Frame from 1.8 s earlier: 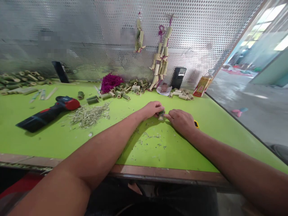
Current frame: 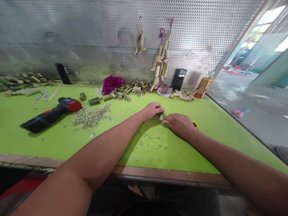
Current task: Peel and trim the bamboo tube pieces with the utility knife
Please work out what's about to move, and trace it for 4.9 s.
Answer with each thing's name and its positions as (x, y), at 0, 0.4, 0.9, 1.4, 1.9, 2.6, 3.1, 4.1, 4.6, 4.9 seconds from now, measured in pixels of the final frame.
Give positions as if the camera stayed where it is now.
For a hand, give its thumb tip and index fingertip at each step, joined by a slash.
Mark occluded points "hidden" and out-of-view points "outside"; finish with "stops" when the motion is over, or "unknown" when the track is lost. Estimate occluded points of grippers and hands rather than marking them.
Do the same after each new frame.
short green bamboo tube: (162, 116) (163, 117) (164, 117) (163, 106) (161, 113) (163, 116) stops
yellow and black utility knife: (180, 123) (184, 117) (188, 113) (191, 111) (180, 116) (180, 119) stops
left hand: (164, 109)/(162, 111) (164, 112)/(165, 108) (163, 121)/(167, 117) (163, 101)/(165, 99) (165, 112)/(165, 107) (167, 111)/(166, 111) (167, 111)/(164, 111) stops
right hand: (163, 121)/(168, 124) (178, 105)/(180, 115) unknown

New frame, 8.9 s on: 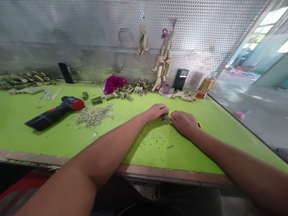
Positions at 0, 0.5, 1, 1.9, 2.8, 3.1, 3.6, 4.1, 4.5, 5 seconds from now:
right hand: (169, 117)/(172, 120) (165, 123)/(170, 126) (169, 117)/(173, 120) (169, 116)/(173, 119) (166, 122)/(170, 125) (169, 116)/(173, 120) (169, 117)/(173, 120) (166, 121)/(170, 124) (169, 116)/(173, 120) (169, 116)/(173, 120)

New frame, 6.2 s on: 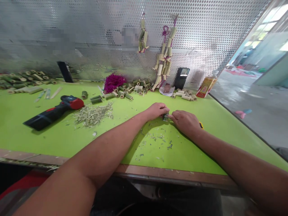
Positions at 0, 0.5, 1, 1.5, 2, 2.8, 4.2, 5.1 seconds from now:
right hand: (169, 116)/(173, 120) (167, 122)/(172, 125) (170, 115)/(174, 119) (169, 116)/(174, 119) (167, 118)/(172, 122) (169, 116)/(174, 121) stops

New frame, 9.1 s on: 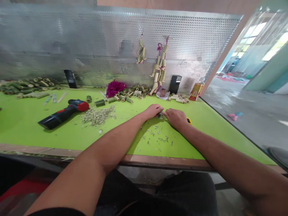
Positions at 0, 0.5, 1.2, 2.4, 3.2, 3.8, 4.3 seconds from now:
right hand: (163, 114)/(168, 116) (162, 115)/(167, 118) (163, 114)/(167, 117) (164, 114)/(168, 117) (161, 119)/(165, 122) (165, 113)/(168, 116) (163, 116)/(167, 120)

